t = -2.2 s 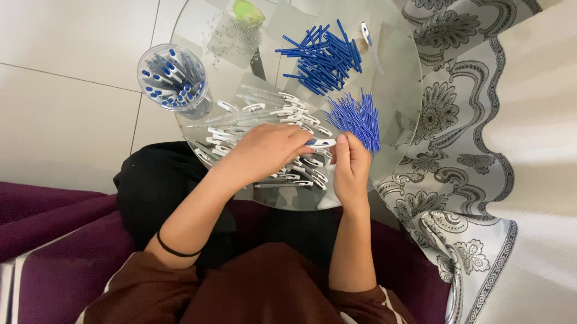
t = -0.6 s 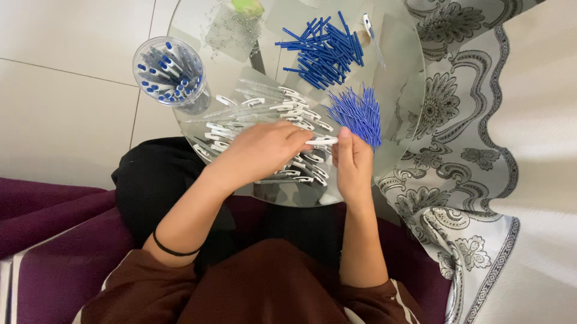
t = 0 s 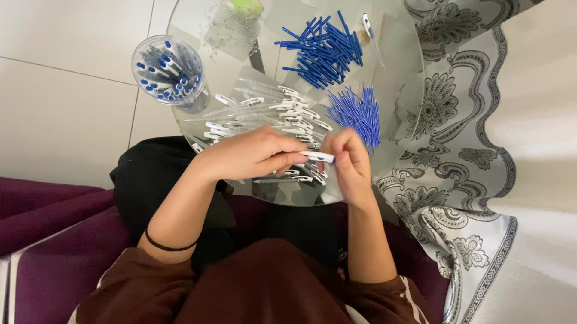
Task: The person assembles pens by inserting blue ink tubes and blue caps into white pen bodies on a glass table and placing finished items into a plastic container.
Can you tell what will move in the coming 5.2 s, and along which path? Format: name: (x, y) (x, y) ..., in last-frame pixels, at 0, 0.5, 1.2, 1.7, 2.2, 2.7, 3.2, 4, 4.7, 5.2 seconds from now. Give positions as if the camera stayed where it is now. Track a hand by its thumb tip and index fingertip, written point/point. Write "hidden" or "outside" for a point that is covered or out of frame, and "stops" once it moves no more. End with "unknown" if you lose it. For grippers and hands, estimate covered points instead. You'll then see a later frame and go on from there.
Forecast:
clear pen barrel with white clip: (300, 155) (312, 154) (322, 150) (325, 149) (318, 159) (309, 157) (283, 140) (272, 111) hidden hidden
dark blue pen plunger tube: (333, 159) (342, 157) (354, 145) (359, 142) (352, 151) (345, 160) (371, 140) (340, 131) (327, 92) (334, 60)
thin blue ink refill: hidden hidden hidden hidden hidden hidden hidden hidden (312, 124) (301, 102)
left hand: (304, 156)/(300, 171) (311, 151)/(323, 158) (327, 159)/(332, 146) (328, 156)/(335, 141) (324, 165)/(324, 155) (313, 164)/(313, 155) (291, 150)/(296, 140) (276, 136)/(274, 131) (306, 126)/(306, 124) (286, 100)/(288, 98)
right hand: (346, 152)/(335, 158) (355, 145)/(335, 152) (372, 153)/(359, 140) (341, 151)/(366, 137) (358, 156)/(345, 161) (354, 152)/(347, 173) (384, 133)/(373, 134) (347, 135)/(340, 137) (334, 97)/(329, 99) (338, 60)/(336, 57)

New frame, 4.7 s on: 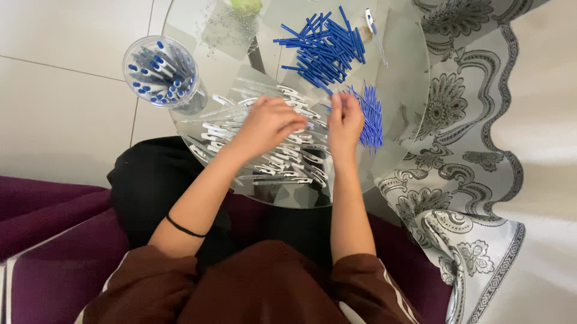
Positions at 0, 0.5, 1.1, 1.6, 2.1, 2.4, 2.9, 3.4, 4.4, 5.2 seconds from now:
dark blue pen plunger tube: (328, 91) (335, 57) hidden hidden hidden hidden hidden hidden hidden hidden
thin blue ink refill: (312, 124) (300, 102) (361, 125) hidden hidden hidden hidden hidden hidden hidden
clear pen barrel with white clip: hidden hidden hidden hidden (169, 56) (162, 50) (298, 133) (294, 144) (277, 119) (259, 102)
dark blue pen plunger tube: hidden hidden hidden hidden (172, 46) (166, 40) (329, 136) (329, 148) (361, 140) (359, 95)
thin blue ink refill: hidden hidden hidden hidden hidden hidden hidden hidden (309, 114) (301, 98)
left hand: (305, 127)/(306, 124) (284, 100)/(287, 98) (261, 44)/(260, 42) (278, 72)/(277, 72) (185, 59)/(166, 47) (181, 50)/(164, 36) (309, 139)/(316, 118) (307, 152)/(318, 133) (301, 130)/(303, 115) (273, 107)/(277, 103)
right hand: (335, 96)/(330, 99) (339, 57)/(338, 55) (360, 117)/(359, 117) (364, 123)/(365, 117) (372, 127)/(371, 124) (374, 127)/(372, 123) (344, 136)/(327, 143) (337, 143)/(328, 154) (370, 140)/(363, 139) (358, 96)/(358, 94)

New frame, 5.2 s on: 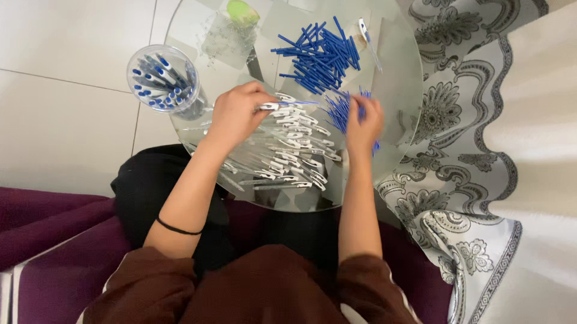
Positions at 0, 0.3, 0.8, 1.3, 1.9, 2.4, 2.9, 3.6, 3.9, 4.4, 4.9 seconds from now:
dark blue pen plunger tube: (353, 99) (343, 72) hidden hidden hidden hidden hidden hidden hidden hidden hidden
clear pen barrel with white clip: hidden hidden hidden hidden hidden hidden hidden hidden (166, 72) (173, 67) (184, 68)
dark blue pen plunger tube: hidden hidden hidden hidden hidden hidden hidden hidden (168, 64) (178, 61) (187, 60)
left hand: (271, 112)/(274, 108) (267, 115)/(272, 113) (291, 124)/(285, 109) (279, 117)/(278, 113) (276, 115)/(281, 109) (302, 126)/(299, 130) (276, 125)/(285, 120) (178, 62)/(174, 63) (175, 71)/(164, 61) (185, 70)/(171, 58) (198, 71)/(189, 62)
right hand: (353, 99)/(353, 98) (341, 75)/(342, 70) (355, 124)/(356, 127) (324, 104)/(322, 96) (321, 65)/(323, 59) (315, 110)/(298, 111) (340, 83)/(330, 83) (274, 48)/(263, 30) (268, 46)/(258, 34) (274, 46)/(264, 30) (297, 79)/(294, 67)

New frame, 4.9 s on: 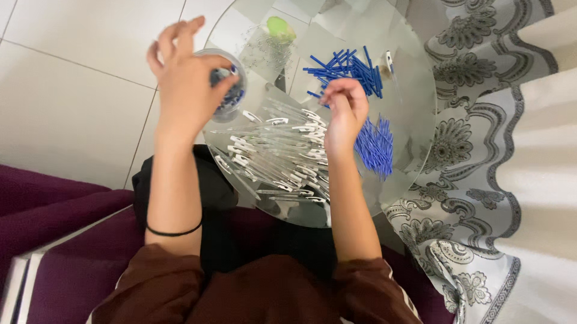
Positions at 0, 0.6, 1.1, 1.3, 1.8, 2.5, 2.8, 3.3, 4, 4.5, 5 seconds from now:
clear pen barrel with white clip: (229, 75) (327, 139) (327, 149) (327, 146) (330, 149) (323, 148) (325, 157) (306, 140) hidden hidden hidden
dark blue pen plunger tube: (234, 67) hidden hidden hidden (365, 154) (344, 147) (340, 145) (364, 155) (363, 139) (362, 77) hidden
thin blue ink refill: hidden hidden hidden hidden hidden hidden hidden hidden (339, 154) (328, 117) (365, 136)
left hand: (242, 80)/(235, 69) (337, 148)/(341, 132) (339, 160)/(340, 146) (334, 149)/(331, 140) (333, 159)/(335, 142) (318, 149)/(326, 147) (332, 157)/(329, 159) (306, 144)/(307, 143) (330, 154)/(327, 153) (305, 118)/(305, 116) (300, 91)/(304, 95)
right hand: (332, 99)/(332, 88) (368, 142)/(351, 155) (369, 154)/(353, 164) (368, 150)/(358, 158) (373, 151)/(364, 159) (375, 147)/(372, 150) (357, 146)/(348, 146) (382, 155)/(379, 156) (378, 140)/(374, 138) (362, 75)/(365, 71) (362, 133)/(360, 135)

